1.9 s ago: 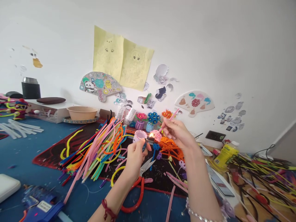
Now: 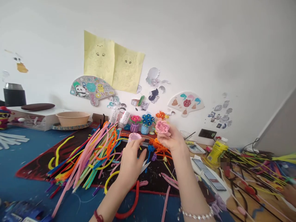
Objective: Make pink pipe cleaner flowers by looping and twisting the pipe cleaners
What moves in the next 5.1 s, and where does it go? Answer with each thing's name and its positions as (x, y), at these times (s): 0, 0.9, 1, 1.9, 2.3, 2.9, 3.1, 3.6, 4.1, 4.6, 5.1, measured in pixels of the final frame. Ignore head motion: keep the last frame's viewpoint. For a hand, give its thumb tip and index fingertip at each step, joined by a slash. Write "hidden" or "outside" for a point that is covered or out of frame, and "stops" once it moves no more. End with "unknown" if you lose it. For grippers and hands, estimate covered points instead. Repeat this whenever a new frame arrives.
pink pipe cleaner flower: (162, 128) (138, 141) (141, 142) (171, 145) (178, 156) (189, 163) (191, 157) (187, 164) stops
bunch of short pink pipe cleaners: (171, 181) (171, 181) (171, 181) (171, 181) (171, 181) (171, 181) (171, 181) (171, 181) (175, 180) (176, 176) (154, 180)
left hand: (143, 150)/(145, 141) (146, 145)/(143, 145) (149, 147)/(145, 152) (142, 149)/(143, 151) (144, 152)/(145, 153) (149, 156)/(148, 157) (149, 156)/(148, 157) (155, 159)/(153, 162) (150, 155)/(150, 157) (152, 157)/(151, 160) (161, 159)/(154, 169)
right hand: (157, 124)/(163, 123) (162, 149)/(164, 146) (157, 154)/(155, 154) (167, 155)/(165, 163) (183, 171)/(188, 183) (204, 178)/(204, 182) (201, 171)/(203, 177) (198, 175)/(195, 175) (176, 183)/(176, 182) (174, 171)/(174, 176) (151, 174)/(149, 178)

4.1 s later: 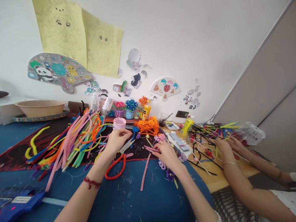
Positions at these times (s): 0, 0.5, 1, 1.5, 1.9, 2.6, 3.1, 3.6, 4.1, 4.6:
bunch of short pink pipe cleaners: (154, 150) (154, 147) (136, 151) (138, 150) (139, 147) (139, 147) (146, 142) (153, 137) (145, 143) (144, 143)
short pink pipe cleaner: hidden hidden hidden hidden hidden (138, 154) (133, 169) stops
left hand: (132, 134)/(132, 136) (134, 135)/(134, 138) (141, 135)/(136, 144) (141, 138)/(135, 146) (144, 139)/(136, 146) (141, 137)/(136, 144) (139, 140)/(132, 150) (141, 168)/(142, 171) (147, 147)/(145, 152) (145, 149)/(141, 152)
right hand: (154, 152)/(154, 151) (153, 144)/(153, 147) (133, 147)/(132, 150) (135, 148)/(134, 152) (137, 144)/(135, 150) (137, 144)/(135, 150) (143, 138)/(140, 142) (153, 133)/(150, 135) (141, 141)/(139, 143) (142, 139)/(140, 148)

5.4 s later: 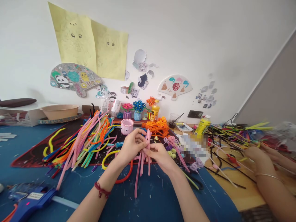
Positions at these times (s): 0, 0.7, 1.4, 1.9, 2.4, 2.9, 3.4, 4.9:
bunch of short pink pipe cleaners: (146, 150) (147, 147) (145, 145) stops
left hand: (151, 142)/(147, 137) (151, 139)/(145, 144) (151, 142)/(142, 148) (149, 140)/(143, 147) (147, 136)/(143, 145) (149, 137)/(144, 146) stops
right hand: (143, 149)/(144, 155) (147, 142)/(142, 150) (145, 144)/(143, 150) (146, 143)/(142, 149) (146, 143)/(142, 149) (146, 143)/(146, 155) (146, 144)/(142, 151) (145, 152)/(143, 161)

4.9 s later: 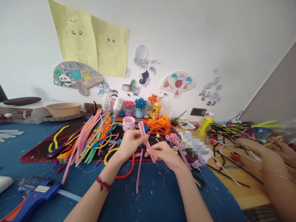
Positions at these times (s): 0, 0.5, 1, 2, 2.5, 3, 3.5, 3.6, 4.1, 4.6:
bunch of short pink pipe cleaners: (147, 142) (152, 145) (152, 147) (152, 148) (153, 153) (150, 147) (149, 146) (149, 147) (148, 148) (148, 149)
left hand: (150, 136)/(145, 144) (146, 140)/(148, 139) (147, 142)/(146, 144) (148, 142)/(152, 138) (150, 146)/(154, 144) (144, 141)/(154, 138) (149, 137)/(144, 146) stops
right hand: (146, 149)/(145, 158) (151, 153)/(150, 157) (151, 151)/(151, 156) (156, 144)/(153, 156) (153, 152)/(158, 163) (147, 152)/(151, 161) (144, 151)/(149, 159) (145, 151)/(150, 159) (145, 152)/(149, 159) (144, 155)/(148, 163)

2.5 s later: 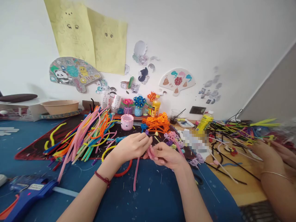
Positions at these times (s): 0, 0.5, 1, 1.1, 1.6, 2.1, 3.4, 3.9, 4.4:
bunch of short pink pipe cleaners: (150, 151) (148, 145) (147, 144) (147, 144) (146, 146) (146, 147) (146, 139) (147, 141) (151, 136)
left hand: (148, 144)/(152, 142) (141, 139)/(152, 136) (146, 135)/(142, 144) (147, 137)/(141, 144) (145, 137)/(140, 145) (147, 136)/(140, 145) (144, 131)/(140, 142) (146, 133)/(141, 143) (145, 137)/(139, 145)
right hand: (151, 151)/(155, 161) (145, 150)/(148, 159) (142, 149)/(146, 157) (143, 149)/(148, 157) (143, 150)/(147, 157) (142, 153)/(146, 161) (145, 142)/(144, 153) (146, 143)/(149, 156) (150, 138)/(151, 150)

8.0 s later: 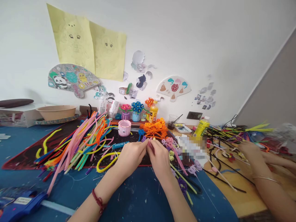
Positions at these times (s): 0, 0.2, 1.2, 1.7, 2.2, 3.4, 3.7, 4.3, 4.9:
bunch of short pink pipe cleaners: (149, 141) (149, 141) (150, 142) (149, 143) (149, 143) (147, 141) (137, 136) (144, 143) (143, 142)
short pink pipe cleaner: hidden hidden hidden (132, 175) (133, 175) hidden hidden (128, 166) (125, 166)
left hand: (146, 148)/(150, 146) (146, 146)/(149, 146) (144, 149)/(150, 140) (144, 150)/(151, 142) (144, 150)/(152, 140) (141, 147)/(144, 149) (140, 134)/(139, 143) (145, 143)/(138, 152) (145, 138)/(141, 148)
right hand: (149, 144)/(146, 148) (150, 143)/(146, 147) (151, 144)/(147, 147) (151, 144)/(147, 148) (151, 144)/(146, 147) (154, 144)/(146, 148) (143, 134)/(137, 141) (144, 142)/(146, 151) (147, 140)/(143, 148)

